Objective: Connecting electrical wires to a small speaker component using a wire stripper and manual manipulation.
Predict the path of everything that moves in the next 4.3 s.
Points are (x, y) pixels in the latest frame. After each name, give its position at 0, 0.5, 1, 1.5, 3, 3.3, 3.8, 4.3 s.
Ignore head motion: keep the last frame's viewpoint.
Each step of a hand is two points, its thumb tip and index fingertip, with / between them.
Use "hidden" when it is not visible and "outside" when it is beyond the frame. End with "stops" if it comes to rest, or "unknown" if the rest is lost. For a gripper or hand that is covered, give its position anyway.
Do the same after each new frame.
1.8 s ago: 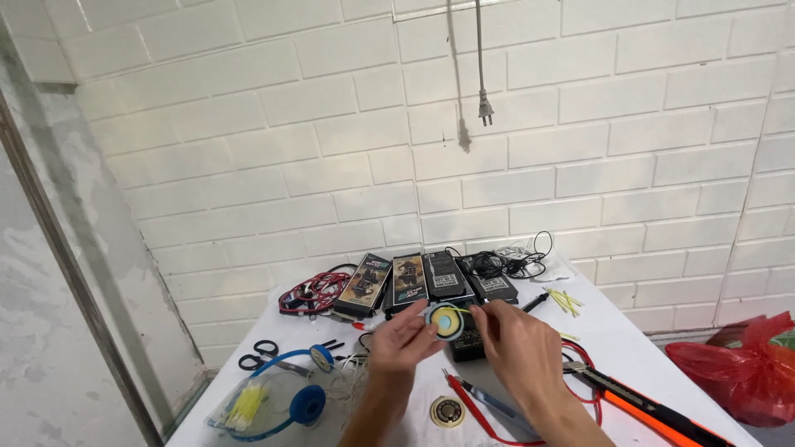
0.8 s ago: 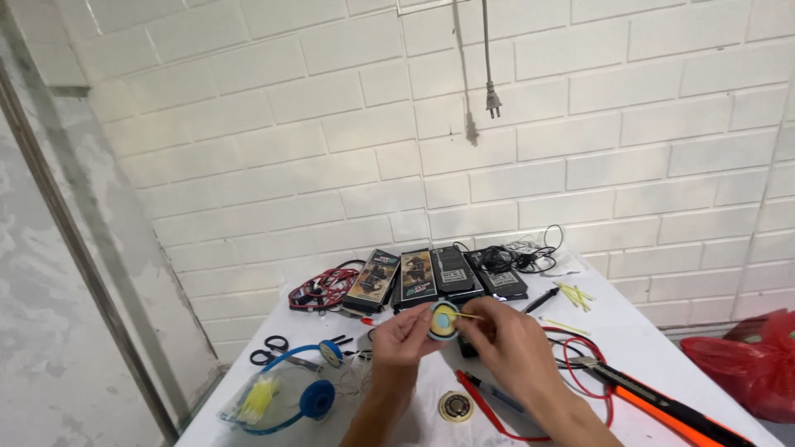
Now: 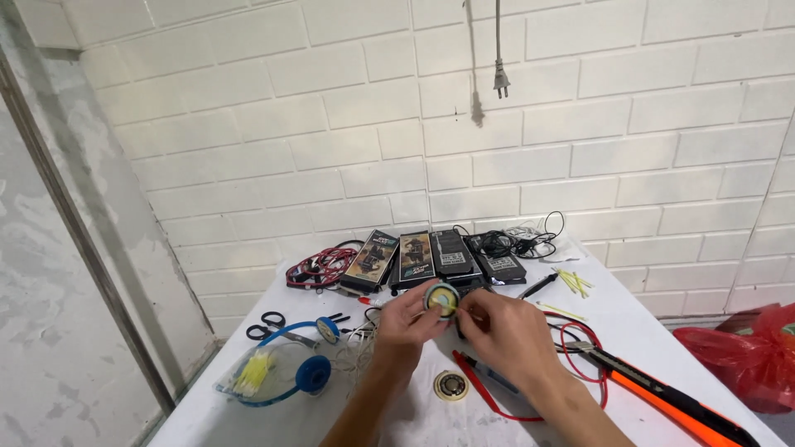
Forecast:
thin yellow swab stick: (452, 308) (455, 306) (455, 308) (460, 311) (446, 301) (443, 314) (455, 303) (471, 316)
left hand: (444, 308)/(439, 282) (446, 309)/(444, 285) (444, 307)/(439, 283) (433, 298)/(435, 288) (423, 291)/(435, 271) (423, 298)/(439, 281) (425, 289)/(447, 279) (437, 303)/(448, 285)
right hand: (464, 316)/(464, 314) (461, 311)/(464, 312) (462, 313)/(469, 319) (456, 317)/(463, 308) (454, 309)/(450, 311) (448, 318)/(441, 317) (464, 307)/(457, 302) (464, 320)/(463, 320)

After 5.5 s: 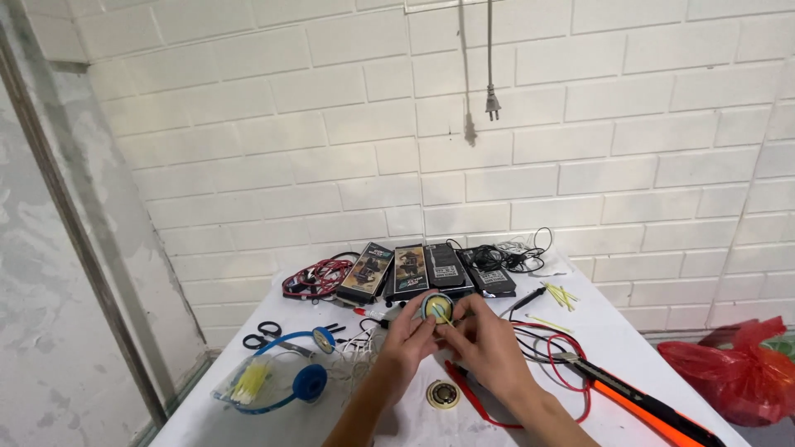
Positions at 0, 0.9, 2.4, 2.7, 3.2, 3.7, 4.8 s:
small round speaker with yellow face and pale blue rim: (437, 309) (433, 308) (440, 315) (439, 317) (441, 319) (452, 320) (444, 320)
thin yellow swab stick: (446, 320) (443, 318) (456, 315) (446, 324) (451, 322) (468, 306) (460, 310)
left hand: (434, 317)/(437, 291) (425, 309)/(436, 290) (435, 318)/(443, 296) (433, 316)/(445, 292) (432, 321)/(442, 307) (442, 330)/(446, 310) (447, 325)/(450, 305)
right hand: (440, 328)/(456, 323) (447, 322)/(453, 330) (459, 320)/(469, 326) (450, 329)/(451, 331) (451, 320)/(459, 317) (471, 300)/(465, 300) (457, 303)/(450, 307)

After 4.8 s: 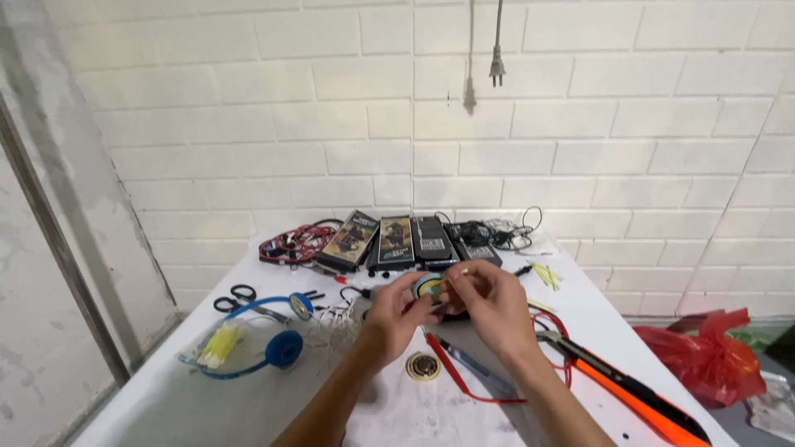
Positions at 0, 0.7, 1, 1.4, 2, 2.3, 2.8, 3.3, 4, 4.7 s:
small round speaker with yellow face and pale blue rim: (431, 289) (434, 284) (438, 291) (438, 283) (450, 304) (443, 296) (442, 294) (449, 274) (449, 283) (447, 289)
thin yellow swab stick: (450, 279) (451, 275) (458, 280) (458, 270) (452, 286) (447, 277) (444, 279) (471, 258) (464, 264) (461, 270)
left hand: (434, 295)/(438, 275) (423, 280)/(419, 267) (433, 290)/(439, 280) (430, 285)/(441, 268) (449, 303)/(455, 285) (441, 295)/(444, 267) (438, 298)/(432, 264) (452, 299)/(444, 266) (441, 296)/(443, 264) (446, 298)/(442, 279)
right hand: (447, 272)/(440, 276) (449, 270)/(445, 281) (459, 271)/(461, 283) (459, 265)/(451, 268) (449, 282)/(451, 287) (441, 282)/(445, 282) (443, 284)/(436, 277) (466, 261)/(461, 260) (461, 270)/(457, 259) (455, 276)/(454, 269)

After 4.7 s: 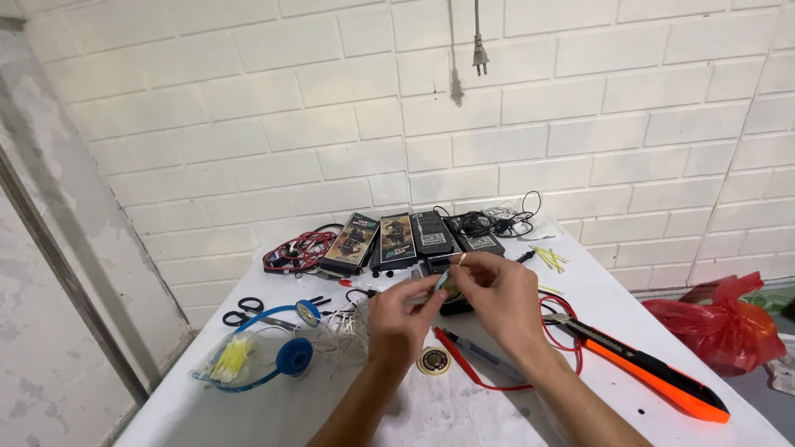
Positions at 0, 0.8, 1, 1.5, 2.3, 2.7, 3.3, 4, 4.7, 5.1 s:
left hand: (447, 294)/(441, 275) (439, 288)/(438, 265) (438, 289)/(439, 272) (435, 288)/(437, 267) (441, 291)/(434, 268) (443, 293)/(436, 269) (445, 285)/(432, 264) (429, 285)/(424, 268) (433, 290)/(426, 276) (436, 287)/(428, 270)

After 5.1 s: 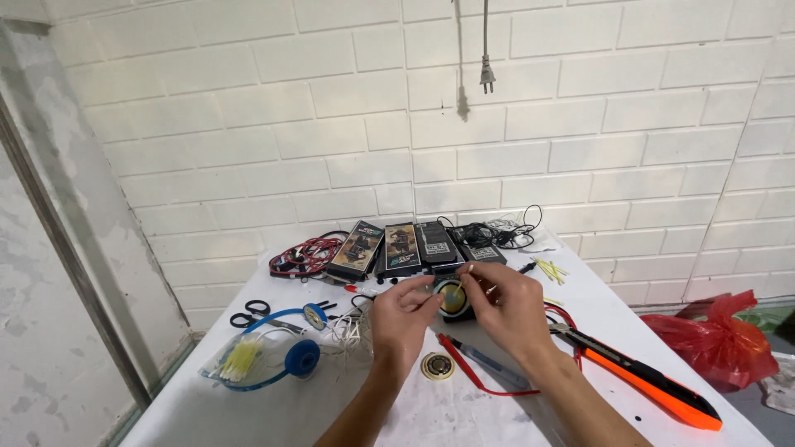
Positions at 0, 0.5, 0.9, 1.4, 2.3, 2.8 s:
small round speaker with yellow face and pale blue rim: (451, 297) (451, 307) (453, 282) (453, 297) (432, 283) (436, 296)
thin yellow swab stick: (463, 279) (457, 284) (471, 270) (456, 284) (440, 290) (453, 291)
right hand: (466, 277)/(458, 273) (455, 289)/(450, 281) (469, 269)/(465, 267) (467, 286)/(459, 279) (447, 298)/(439, 286) (454, 291)/(451, 293)

